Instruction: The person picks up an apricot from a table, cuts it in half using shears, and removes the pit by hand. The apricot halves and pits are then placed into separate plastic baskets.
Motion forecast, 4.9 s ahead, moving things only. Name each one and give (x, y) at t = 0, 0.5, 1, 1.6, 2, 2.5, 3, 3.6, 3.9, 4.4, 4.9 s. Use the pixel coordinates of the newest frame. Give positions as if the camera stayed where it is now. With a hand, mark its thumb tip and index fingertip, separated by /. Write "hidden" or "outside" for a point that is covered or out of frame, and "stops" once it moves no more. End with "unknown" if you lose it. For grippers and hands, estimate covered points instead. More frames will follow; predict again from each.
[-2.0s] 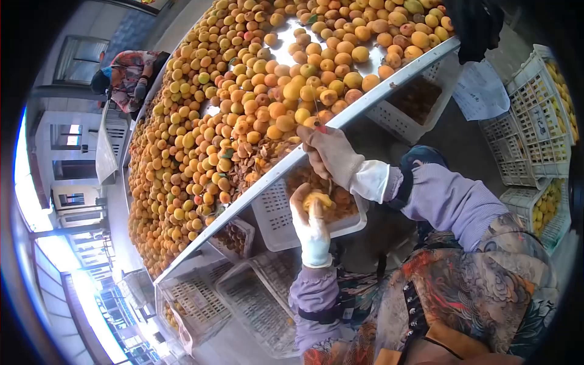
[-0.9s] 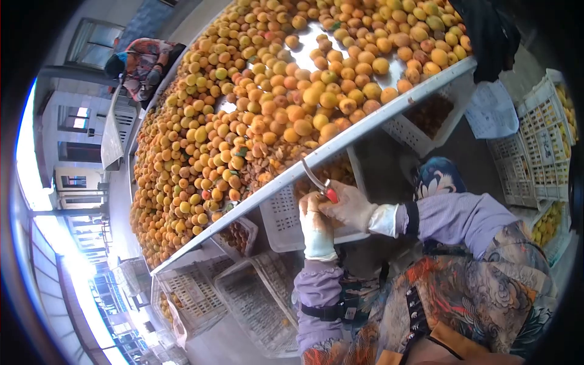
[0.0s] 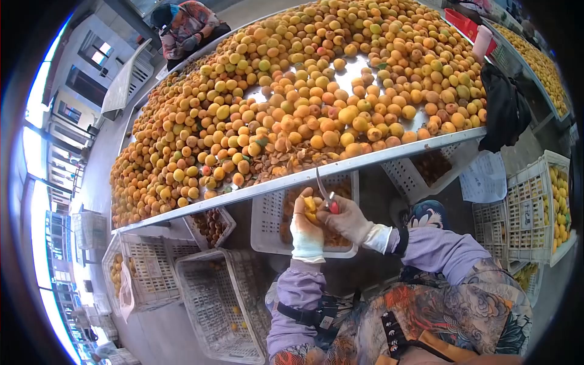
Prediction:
red-handled curved knife: (330, 202) (325, 192) (320, 204) (350, 146) (403, 117) (403, 112) (369, 131) (314, 185) (306, 194) (310, 199) (361, 145)
yellow-orange apricot: hidden hidden hidden hidden hidden (348, 104) (323, 118) (289, 189) (281, 196) (283, 197) (320, 202)
left hand: (297, 199)/(310, 192) (304, 198)/(315, 192) (308, 202)/(319, 196) (326, 203)/(324, 197) (341, 168)/(334, 156) (351, 121)/(353, 105) (321, 119)/(318, 108) (269, 195)/(287, 177) (262, 200)/(273, 181) (266, 202)/(277, 180) (297, 198)/(318, 188)
right hand: (317, 213)/(322, 211) (316, 212)/(314, 197) (318, 222)/(314, 206) (335, 155)/(339, 157) (393, 113)/(389, 121) (399, 108)/(392, 122) (373, 133)/(362, 139) (322, 187)/(316, 205) (311, 199)/(306, 212) (317, 199)/(312, 225) (352, 148)/(341, 164)

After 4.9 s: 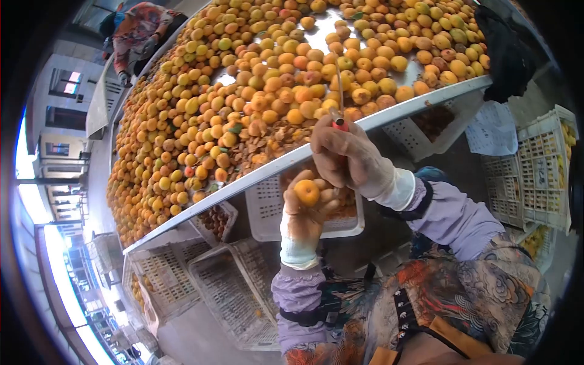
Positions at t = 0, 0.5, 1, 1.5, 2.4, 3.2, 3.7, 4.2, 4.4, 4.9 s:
red-handled curved knife: (339, 121) (337, 158) (342, 113) (306, 194) (305, 191) (312, 191) (311, 188) (313, 187) (312, 185) (313, 191)
yellow-orange apricot: (307, 193) (336, 200) (313, 192) (279, 187) (283, 189) (294, 183) stops
left hand: (278, 194)/(303, 174) (312, 183)/(345, 183) (293, 188)/(316, 176) (258, 196)/(270, 171) (286, 196)/(274, 173) (287, 188)/(297, 171) (283, 184)/(298, 169) (281, 181)/(306, 169) (285, 183)/(298, 171) (277, 185)/(292, 173)
right hand: (328, 130)/(318, 150) (316, 177)/(315, 182) (332, 106)/(329, 138) (304, 200)/(317, 221) (303, 198)/(313, 214) (305, 198)/(303, 203) (304, 194)/(305, 199) (307, 195)/(310, 197) (306, 196)/(311, 200) (306, 198)/(312, 209)

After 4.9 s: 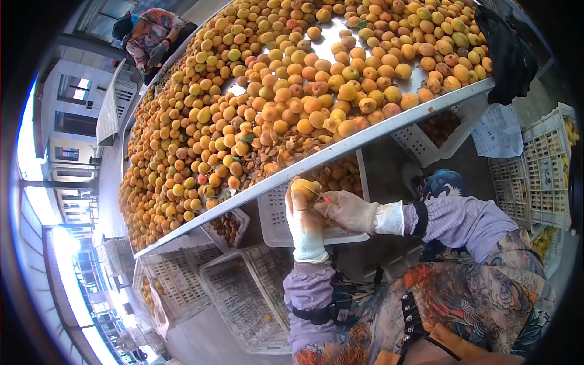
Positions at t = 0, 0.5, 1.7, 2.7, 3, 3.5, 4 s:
red-handled curved knife: (322, 198) (322, 197) (316, 206) (311, 178) (304, 178) (303, 184) (334, 142)
yellow-orange apricot: (304, 190) (306, 189) (300, 196) (305, 199) (298, 207) (288, 219) (328, 216)
left hand: (288, 193)/(302, 181) (291, 192)/(309, 182) (289, 198)/(303, 190) (305, 200)/(303, 192) (295, 199)/(304, 185) (262, 214)/(295, 209) (299, 203)/(339, 209)
right hand: (315, 205)/(321, 215) (314, 205)/(321, 214) (310, 216)/(309, 217) (303, 189)/(306, 185) (298, 190)/(300, 188) (299, 190)/(302, 194) (317, 156)/(330, 178)

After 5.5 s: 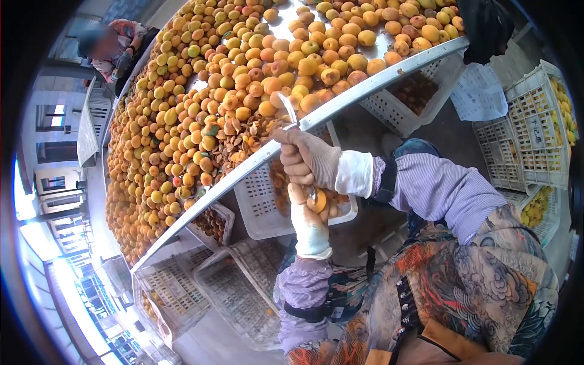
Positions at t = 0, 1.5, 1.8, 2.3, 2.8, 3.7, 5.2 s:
red-handled curved knife: (295, 126) (326, 75) (338, 69) (346, 63) (320, 81) (274, 177) (274, 182)
reddish-orange apricot: hidden hidden hidden (246, 68) (255, 76) (255, 174) (262, 174)
left hand: (287, 185)/(319, 186) (249, 115)/(237, 111) (262, 73)/(252, 67) (262, 73)/(247, 71) (257, 77)/(242, 67) (258, 185)/(246, 164) (249, 179)/(267, 170)
right hand: (277, 133)/(295, 149) (314, 79)/(316, 94) (329, 66)/(320, 82) (338, 65)/(327, 80) (321, 94)/(309, 100) (273, 189)/(284, 200) (276, 188)/(282, 205)

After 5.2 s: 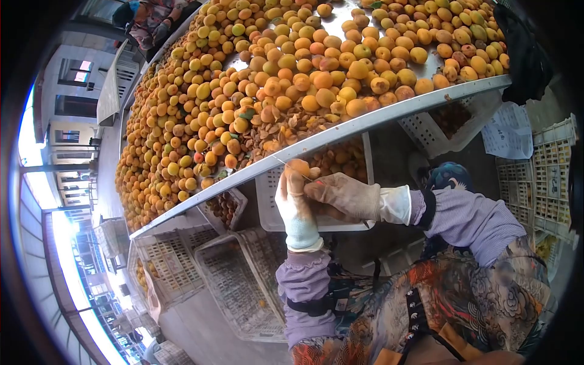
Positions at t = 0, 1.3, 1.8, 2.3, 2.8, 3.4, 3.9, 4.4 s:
red-handled curved knife: (308, 180) (315, 160) (315, 163) (321, 146) (327, 138) (354, 106) (374, 93) (374, 99)
reddish-orange apricot: (297, 170) (305, 181) (289, 183) (276, 189) (302, 180) hidden hidden hidden
left hand: (285, 173)/(303, 166) (297, 187)/(307, 171) (265, 189)/(283, 168) (253, 191)/(281, 172) (277, 180)/(308, 170) (236, 130)/(254, 136) (235, 98)/(250, 112) (246, 91)/(269, 108)
right hand: (310, 187)/(311, 205) (307, 177)/(311, 179) (313, 178)/(313, 188) (310, 161)/(311, 161) (317, 149)/(323, 157) (344, 111)/(341, 122) (370, 99)/(356, 106) (366, 107)/(360, 110)

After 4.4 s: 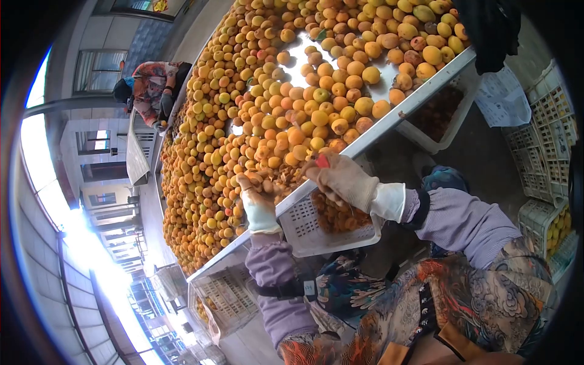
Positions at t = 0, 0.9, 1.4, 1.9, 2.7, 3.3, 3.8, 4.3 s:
red-handled curved knife: (318, 160) (301, 179) (304, 151) (352, 100) (303, 214) (298, 221) (303, 220) (299, 223)
small orange apricot: hidden hidden hidden (293, 134) (286, 208) (286, 215) stops
left hand: (235, 175)/(256, 181) (280, 188)/(304, 188) (322, 214)/(311, 206) (305, 138)/(289, 131) (283, 220)/(278, 199) (281, 225)/(280, 206) (281, 226)/(281, 205) (282, 227)/(290, 209)
right hand: (311, 171)/(310, 172) (305, 200)/(304, 186) (299, 168)/(298, 158) (341, 100)/(335, 110) (306, 222)/(311, 232) (300, 222)/(314, 238) (305, 223)/(318, 239) (301, 225)/(312, 242)

